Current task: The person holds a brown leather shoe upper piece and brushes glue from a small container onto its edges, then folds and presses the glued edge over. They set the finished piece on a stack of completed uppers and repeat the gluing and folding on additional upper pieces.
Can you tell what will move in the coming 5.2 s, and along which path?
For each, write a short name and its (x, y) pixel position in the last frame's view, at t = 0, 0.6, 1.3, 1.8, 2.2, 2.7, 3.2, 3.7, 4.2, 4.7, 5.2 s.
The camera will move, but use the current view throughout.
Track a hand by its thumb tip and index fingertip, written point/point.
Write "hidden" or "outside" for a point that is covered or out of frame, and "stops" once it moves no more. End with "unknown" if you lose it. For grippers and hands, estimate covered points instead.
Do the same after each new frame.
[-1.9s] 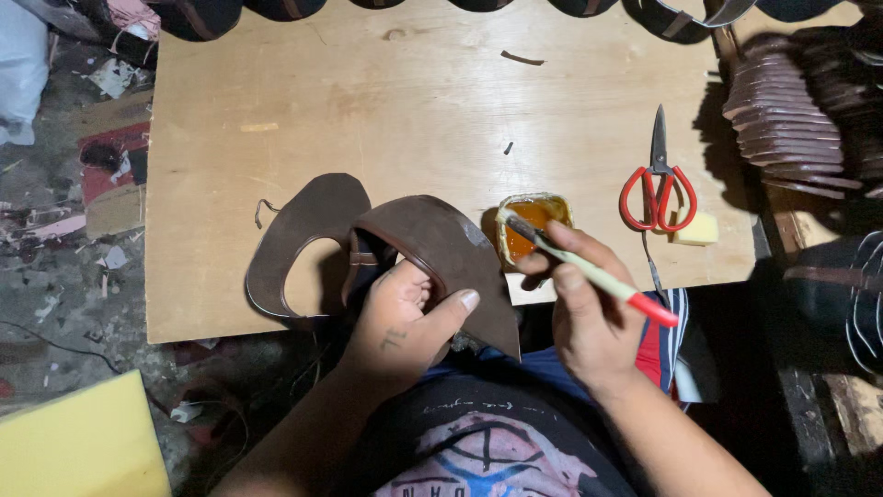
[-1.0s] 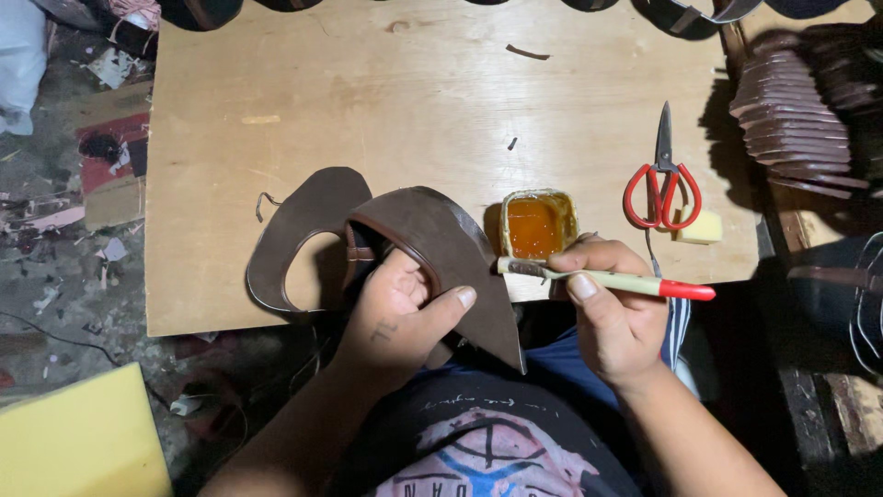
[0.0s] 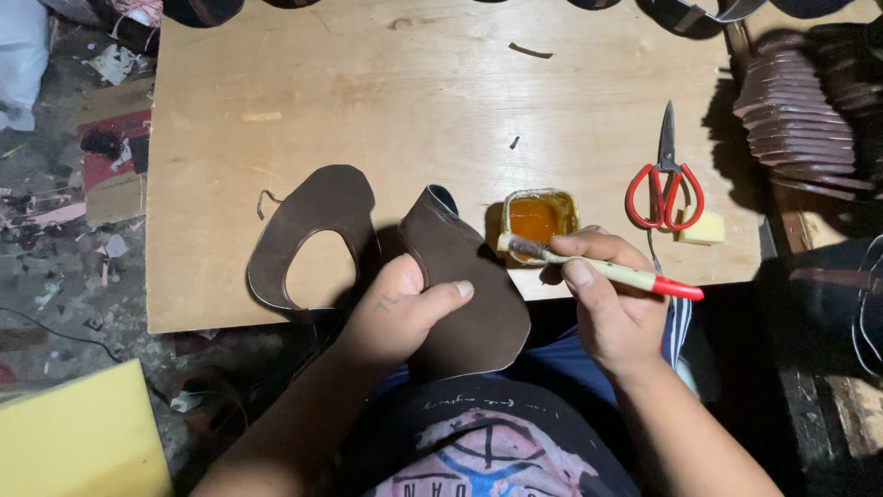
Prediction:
brown leather shoe upper: (462, 283) (462, 281) (444, 279) (455, 283) (465, 285) (457, 274) (446, 268) (428, 256) (437, 268) (443, 273) (427, 263)
glue brush with cream and red handle: (600, 268) (586, 280) (561, 216) (622, 248) (605, 266) (630, 277) (621, 292) (638, 297) (607, 272) (607, 277) (609, 303)
left hand: (467, 289)/(489, 272) (464, 300)/(486, 265) (450, 291)/(466, 267) (457, 278)/(471, 293) (475, 287)/(497, 288) (466, 301)/(476, 261) (452, 284)/(470, 264) (439, 271)/(453, 250) (472, 300)/(488, 299) (467, 308)/(486, 287) (456, 293)/(476, 260)
right hand: (574, 266)/(559, 252) (554, 272)/(543, 262) (538, 227)/(555, 209) (585, 254)/(583, 248) (544, 279)/(551, 261) (574, 285)/(579, 274) (562, 291)/(569, 279) (589, 282)/(596, 259) (589, 270)/(575, 238) (583, 279)/(570, 259) (587, 297)/(568, 282)

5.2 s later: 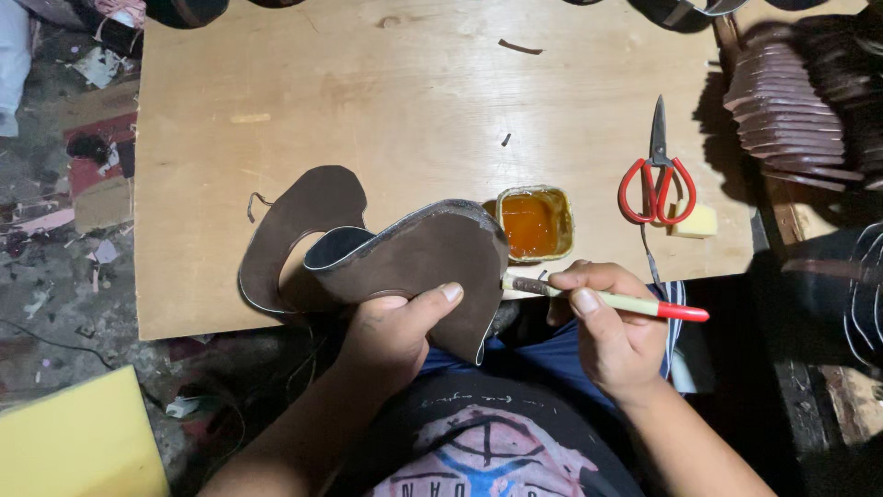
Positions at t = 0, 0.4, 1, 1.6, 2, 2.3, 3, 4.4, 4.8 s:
brown leather shoe upper: (421, 262) (418, 259) (428, 229) (441, 242) (454, 247) (429, 230) (449, 242) (455, 237) (436, 221)
glue brush with cream and red handle: (604, 298) (601, 309) (556, 254) (598, 267) (581, 260) (578, 219) (601, 251) (572, 275) (585, 276)
left hand: (451, 292)/(471, 259) (452, 291)/(468, 259) (474, 283)/(497, 259) (465, 293)/(478, 234) (468, 307)/(484, 240) (456, 290)/(463, 233) (466, 289)/(483, 258) (477, 286)/(490, 253) (477, 297)/(475, 226)
right hand: (582, 293)/(563, 278) (576, 301)/(561, 278) (513, 290)/(558, 222) (576, 268)/(562, 246) (558, 264)/(547, 242) (560, 227)/(562, 212) (570, 259)/(565, 244) (531, 272)/(531, 261) (544, 278)/(542, 265)

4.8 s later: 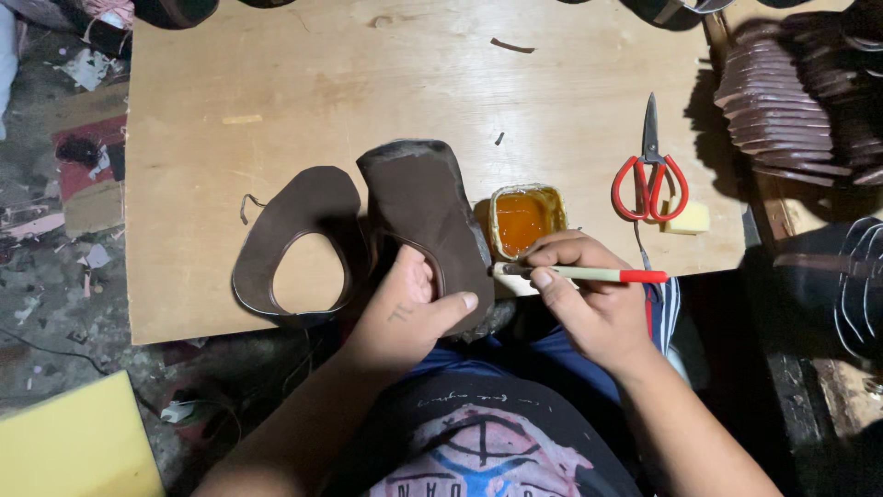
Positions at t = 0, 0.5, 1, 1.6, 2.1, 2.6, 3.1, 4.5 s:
brown leather shoe upper: (430, 221) (429, 221) (417, 218) (400, 227) (404, 231) (432, 233) (520, 221) (521, 249)
glue brush with cream and red handle: (579, 273) (567, 291) (568, 319) (595, 296) (592, 273) (578, 221) hidden hidden
left hand: (472, 296)/(469, 225) (471, 292)/(471, 249) (469, 287)/(463, 239) (442, 264)/(434, 222) (442, 267)/(439, 229) (460, 292)/(468, 266) (498, 309)/(481, 270) (437, 269)/(413, 236)
right hand: (539, 276)/(537, 263) (531, 290)/(533, 276) (526, 311)/(529, 299) (556, 299)/(551, 279) (556, 274)/(561, 253) (600, 218)/(577, 242) (550, 233)/(588, 133) (580, 287)/(616, 231)

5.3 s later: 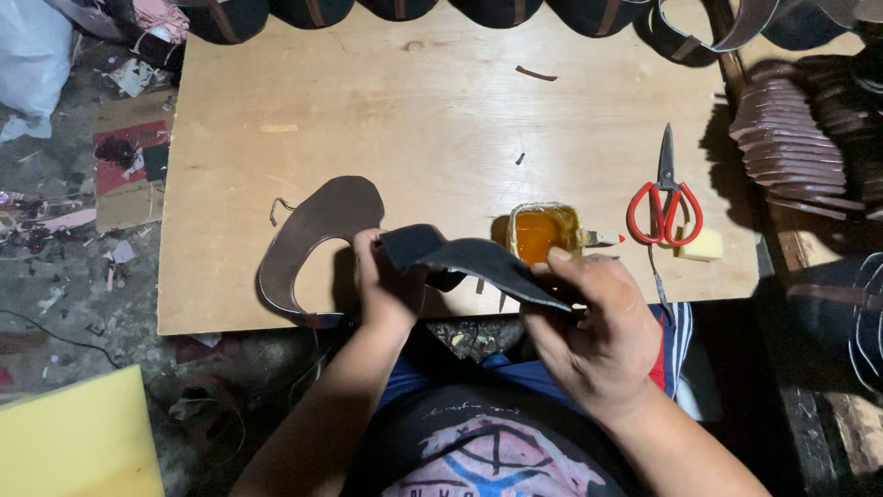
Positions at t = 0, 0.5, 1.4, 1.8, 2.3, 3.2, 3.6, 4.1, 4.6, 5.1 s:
brown leather shoe upper: (476, 265) (523, 228) (516, 276) (509, 260) (513, 215) (230, 9) (240, 35) stops
brown leather shoe upper: (317, 244) (317, 244) (317, 244) (317, 244) (317, 244) (317, 244) (317, 244) (320, 240) (352, 264) (413, 248)
left hand: (431, 250)/(394, 230) (359, 243)/(410, 221) (326, 226)/(414, 229) (347, 247)/(427, 250) (423, 283)/(433, 255) (224, 47)/(220, 47) (234, 77)/(235, 84) (390, 308)/(374, 285) (405, 311)/(390, 292) (374, 273)/(380, 258)
right hand: (530, 297)/(563, 257) (592, 238)/(648, 195) (596, 246)/(602, 217) (593, 250)/(569, 224) (593, 286)/(610, 206) (653, 337)/(664, 303) (646, 346)/(657, 315) (505, 329)/(493, 313) (412, 280)/(404, 276) (463, 294)/(453, 272)

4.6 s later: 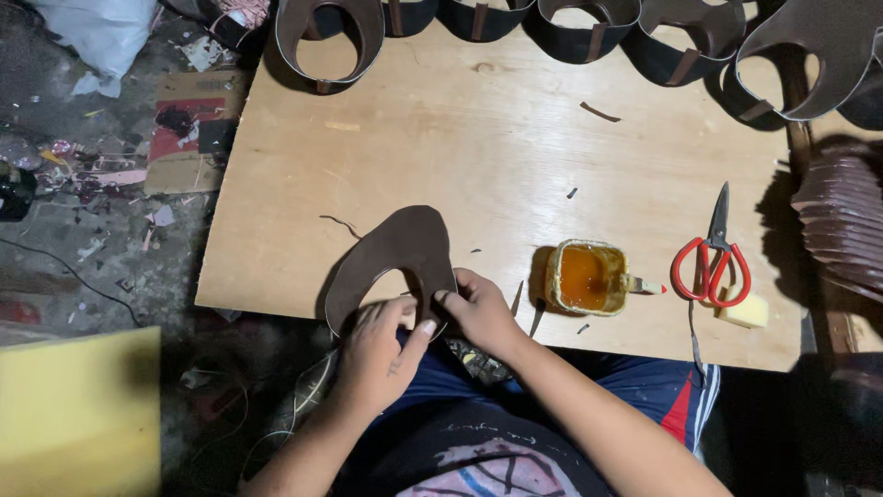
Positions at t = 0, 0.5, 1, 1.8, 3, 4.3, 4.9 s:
brown leather shoe upper: (392, 269) (459, 265) (433, 337) (480, 360) (474, 328) (477, 295) (542, 328)
glue brush with cream and red handle: (639, 286) (639, 286) (639, 286) (639, 286) (639, 286) (643, 292) (617, 307)
left hand: (430, 323)/(418, 301) (407, 280)/(414, 266) (406, 326)/(412, 276) (379, 339)/(382, 371) (459, 319)/(475, 310) (478, 321)/(497, 287) (518, 318)/(547, 298)
right hand: (438, 293)/(431, 287) (492, 317)/(485, 293) (528, 329)/(525, 314) (561, 326)/(558, 309) (521, 342)/(521, 330) (678, 286)/(635, 279) (618, 311)/(612, 296)

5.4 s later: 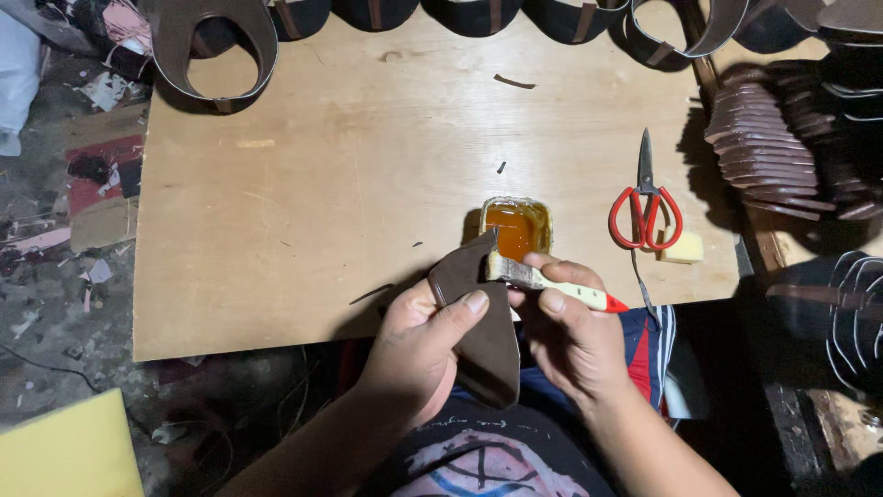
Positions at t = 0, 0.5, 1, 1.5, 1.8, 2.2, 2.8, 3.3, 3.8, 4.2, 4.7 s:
brown leather shoe upper: (479, 311) (446, 288) (447, 285) (445, 290) (445, 291) (442, 290) (458, 308) (449, 307) (451, 343) (443, 334) (466, 342)
glue brush with cream and red handle: (555, 286) (603, 304) (594, 313) (609, 317) (604, 311) (570, 324) (584, 314) (583, 306) (540, 232) (581, 259) (604, 288)
left hand: (479, 298)/(504, 271) (470, 307)/(488, 270) (473, 329)/(492, 312) (471, 325)/(489, 302) (471, 325)/(489, 302) (466, 313)/(481, 280) (465, 324)/(468, 255) (451, 320)/(457, 268) (449, 361)/(462, 322) (449, 312)/(465, 282) (475, 335)/(493, 290)
right hand: (551, 301)/(555, 275) (583, 310)/(584, 289) (547, 312)/(553, 301) (559, 304)/(569, 293) (557, 308)/(566, 298) (531, 337)/(536, 325) (544, 324)/(548, 312) (538, 312)/(542, 300) (521, 245)/(532, 231) (562, 263)/(555, 265) (571, 294)/(573, 277)

